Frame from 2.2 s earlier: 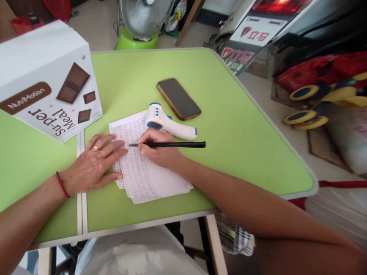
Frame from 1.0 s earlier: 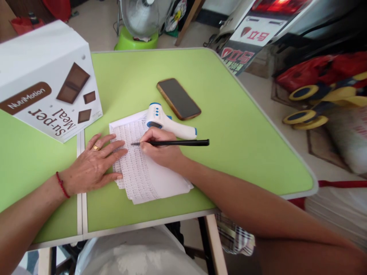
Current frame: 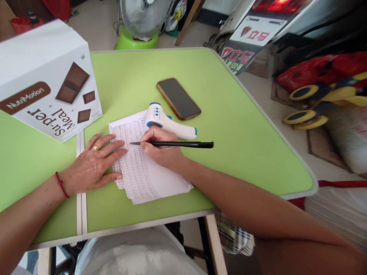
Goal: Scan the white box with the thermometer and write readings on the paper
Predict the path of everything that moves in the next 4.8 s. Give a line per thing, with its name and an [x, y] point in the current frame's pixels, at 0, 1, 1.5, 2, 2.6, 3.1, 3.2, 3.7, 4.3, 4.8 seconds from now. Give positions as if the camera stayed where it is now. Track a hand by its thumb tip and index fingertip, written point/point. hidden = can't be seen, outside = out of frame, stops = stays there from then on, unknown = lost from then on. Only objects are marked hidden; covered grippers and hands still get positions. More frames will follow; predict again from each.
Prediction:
black pen: [172, 144] [166, 147] [167, 146] [168, 146] [170, 145] [170, 145] [170, 145] [161, 155] [150, 154] [150, 154]
white and blue infrared thermometer: [167, 124] [167, 124] [167, 124] [167, 124] [167, 124] [167, 124] [167, 124] [167, 124] [158, 121] [155, 149]
white NutriMotion Super Meal box: [52, 82] [52, 82] [52, 82] [52, 82] [52, 82] [52, 82] [52, 82] [52, 82] [49, 92] [84, 104]
left hand: [123, 177]/[127, 153] [124, 177]/[127, 153] [123, 177]/[126, 152] [123, 177]/[126, 152] [123, 176]/[126, 153] [124, 177]/[127, 153] [123, 177]/[127, 153] [121, 172]/[127, 151] [71, 120]/[52, 97] [92, 134]/[76, 115]
right hand: [142, 143]/[144, 146] [137, 148]/[139, 150] [140, 146]/[142, 150] [140, 147]/[142, 150] [141, 147]/[143, 149] [141, 146]/[144, 149] [141, 146]/[144, 149] [145, 142]/[135, 144] [165, 132]/[162, 123] [139, 164]/[138, 156]

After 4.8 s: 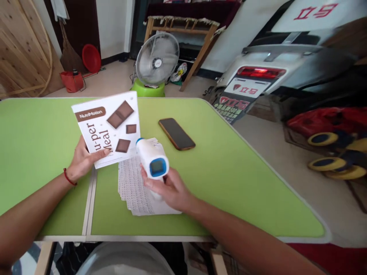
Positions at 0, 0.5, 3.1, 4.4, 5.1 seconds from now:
black pen: [153, 173] [153, 173] [153, 173] [169, 163] [166, 164]
white and blue infrared thermometer: [153, 164] [139, 175] [161, 150] [168, 152] [168, 152]
white NutriMotion Super Meal box: [108, 129] hidden hidden [102, 118] [102, 118]
right hand: [143, 178]/[143, 172] [132, 185]/[133, 180] [162, 157]/[164, 150] [145, 162]/[144, 160] [144, 165]/[146, 168]

